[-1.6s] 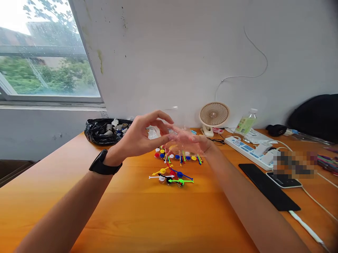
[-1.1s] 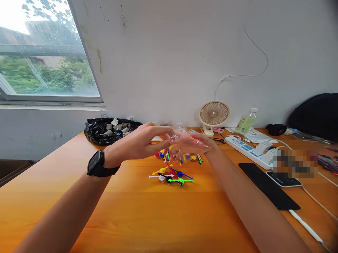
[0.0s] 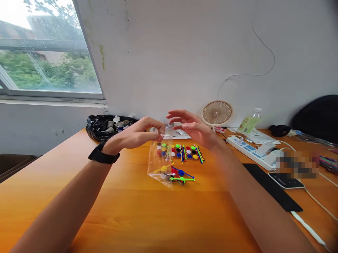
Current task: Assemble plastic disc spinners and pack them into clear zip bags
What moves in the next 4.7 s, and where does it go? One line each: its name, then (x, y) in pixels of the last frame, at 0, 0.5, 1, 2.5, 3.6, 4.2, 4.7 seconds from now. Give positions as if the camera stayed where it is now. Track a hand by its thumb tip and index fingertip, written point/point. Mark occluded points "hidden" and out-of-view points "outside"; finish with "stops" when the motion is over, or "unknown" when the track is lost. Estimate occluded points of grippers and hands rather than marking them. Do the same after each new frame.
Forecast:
clear zip bag: (161, 158) (153, 155) (160, 139) (153, 136) (156, 140) (160, 139) (158, 143)
yellow disc spinner: (164, 169) (164, 169) (164, 169) (170, 132) (166, 138) hidden hidden
left hand: (162, 137)/(159, 143) (159, 136)/(164, 139) (165, 150)/(175, 130) (149, 149)/(158, 127) (160, 150)/(169, 128) (163, 148)/(172, 133) (161, 156)/(169, 144)
right hand: (182, 126)/(170, 116) (174, 152)/(175, 149) (170, 137)/(171, 137) (173, 134)/(172, 136) (172, 134)/(173, 134) (173, 132)/(173, 133) (176, 140)/(175, 139)

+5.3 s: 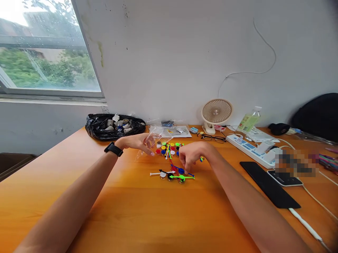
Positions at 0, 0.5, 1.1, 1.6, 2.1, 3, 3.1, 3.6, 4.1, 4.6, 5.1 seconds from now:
clear zip bag: (149, 144) (151, 144) (152, 147) (158, 148) (160, 140) (161, 157) (162, 158) (167, 166) (166, 164) (151, 145) (158, 154)
yellow disc spinner: hidden hidden hidden hidden hidden (166, 157) (165, 159) (166, 169) (165, 169) hidden hidden
blue disc spinner: (181, 171) (183, 166) (186, 137) (172, 140) (166, 146) (155, 157) (155, 160) (158, 166) (158, 167) (146, 158) (151, 164)
red disc spinner: (174, 168) (174, 168) (174, 168) (174, 168) (174, 168) (176, 169) (175, 168) (191, 126) (175, 162) (154, 157) (158, 163)
green disc spinner: (182, 177) (182, 177) (182, 177) (182, 177) (182, 177) (182, 177) (182, 177) (182, 177) (182, 177) (182, 177) (194, 150)
left hand: (155, 156)/(158, 147) (156, 158)/(162, 147) (157, 163)/(170, 142) (168, 162)/(176, 146) unknown
right hand: (189, 180)/(191, 170) (190, 166)/(191, 165) (192, 137)/(190, 140) (173, 139)/(173, 139) (175, 131)/(176, 132) (172, 164)/(170, 158) (171, 163)/(169, 157) (199, 120)/(197, 117) (182, 135)/(178, 134) (192, 182)/(194, 182) (200, 147)/(201, 149)

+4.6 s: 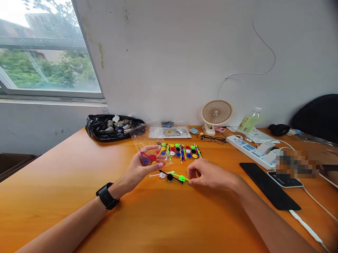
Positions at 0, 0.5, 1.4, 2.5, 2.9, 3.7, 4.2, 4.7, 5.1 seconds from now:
clear zip bag: (151, 146) (157, 156) (159, 159) (148, 149) (151, 151) (144, 144) (152, 153) (158, 160) (159, 161)
blue disc spinner: (145, 159) (150, 165) (152, 167) (144, 159) (145, 160) (140, 156) (145, 161) (150, 166) (150, 167)
red disc spinner: (153, 158) (156, 165) (159, 167) (149, 159) (151, 160) (145, 154) (151, 161) (156, 166) (156, 168)
green disc spinner: (182, 179) (193, 151) (167, 164) (156, 156) (157, 158) (151, 151) (158, 160) (163, 166) (164, 168)
black disc spinner: (170, 176) (170, 176) (170, 176) (176, 168) (163, 123) (152, 148) (159, 158) (166, 164) (167, 165)
white disc spinner: (163, 175) (163, 175) (163, 175) (163, 175) (163, 175) (163, 175) (164, 178) (174, 139) (161, 149)
left hand: (163, 164)/(158, 148) (169, 173)/(164, 157) (169, 174)/(164, 157) (162, 163)/(158, 153) (163, 165)/(161, 155) (159, 159)/(155, 150) (162, 163)/(161, 154) (165, 172)/(165, 156) (166, 174)/(166, 158)
right hand: (191, 183)/(193, 183) (199, 149)/(200, 150) (182, 128)/(175, 131) (174, 153)/(176, 151) (167, 115)/(166, 113) (170, 143)/(168, 145) (165, 187)/(163, 192) (179, 133)/(179, 131) (158, 139)/(160, 142)

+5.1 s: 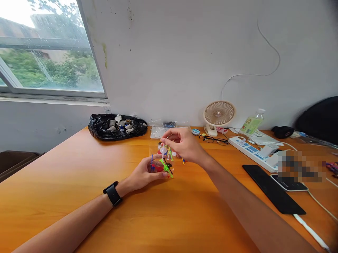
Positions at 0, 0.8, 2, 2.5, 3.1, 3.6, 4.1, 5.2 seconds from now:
clear zip bag: (161, 162) (167, 169) (168, 186) (168, 186) (170, 190) (167, 192) (169, 190) (167, 187)
blue disc spinner: (153, 167) (158, 173) (158, 188) (159, 189) (161, 193) (158, 194) (160, 193) (158, 187)
red disc spinner: (159, 168) (164, 176) (165, 192) (165, 192) (168, 196) (164, 196) (167, 195) (165, 191)
green disc spinner: (166, 168) (172, 177) (172, 194) (173, 193) (176, 197) (172, 198) (174, 195) (172, 191)
black disc spinner: (169, 165) (177, 174) (177, 190) (177, 189) (180, 193) (176, 194) (178, 192) (176, 188)
white disc spinner: (164, 150) (168, 169) (168, 185) (168, 185) (171, 189) (168, 189) (170, 188) (168, 184)
left hand: (169, 174)/(168, 159) (174, 185)/(175, 166) (159, 158)/(163, 161) (164, 163)/(163, 160) (165, 165)/(165, 162) (170, 169)/(169, 169) (164, 168)/(164, 168) (164, 166)/(164, 166)
right hand: (161, 139)/(162, 142) (176, 159)/(176, 148) (183, 163)/(177, 165) (177, 166)/(176, 160) (175, 164)/(177, 169) (172, 168)/(174, 169) (177, 167)/(175, 166) (177, 166)/(176, 167)

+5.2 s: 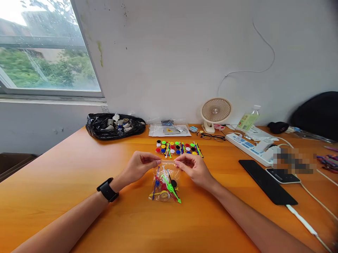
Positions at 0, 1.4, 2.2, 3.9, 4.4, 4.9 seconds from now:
clear zip bag: (165, 183) (169, 183) (165, 187) (110, 153) stops
blue disc spinner: (157, 183) (161, 184) (156, 186) (103, 155) stops
green disc spinner: (170, 187) (173, 187) (170, 190) (111, 155) stops
left hand: (163, 163)/(163, 163) (164, 166)/(162, 162) (164, 167)/(162, 171) (147, 160)/(150, 154) (163, 146)/(164, 148) (163, 145)/(163, 146)
right hand: (174, 163)/(174, 164) (171, 168)/(170, 165) (171, 168)/(174, 174) unknown

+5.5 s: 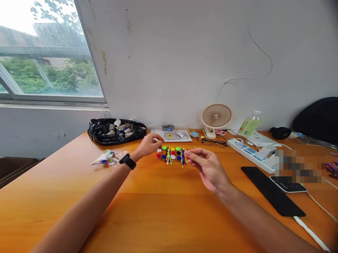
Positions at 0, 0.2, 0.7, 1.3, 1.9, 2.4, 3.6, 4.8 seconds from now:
yellow plastic disc: hidden hidden hidden hidden hidden (166, 165) (171, 173) (172, 172)
yellow plastic arrow: (170, 155) (170, 155) hidden hidden (173, 157) (181, 161) (168, 174) (172, 173)
left hand: (161, 143)/(164, 143) (161, 143)/(164, 149) (169, 150)/(167, 152) (170, 152)/(166, 152) (175, 152)/(172, 158) (170, 166)/(169, 161) (173, 177)/(175, 172) (170, 172)/(171, 168)
right hand: (186, 153)/(190, 153) (188, 150)/(190, 162) (193, 149)/(186, 164) (192, 149)/(186, 166) (179, 160)/(177, 159) (179, 163)/(179, 162) (174, 174)/(169, 168) (177, 170)/(174, 164)

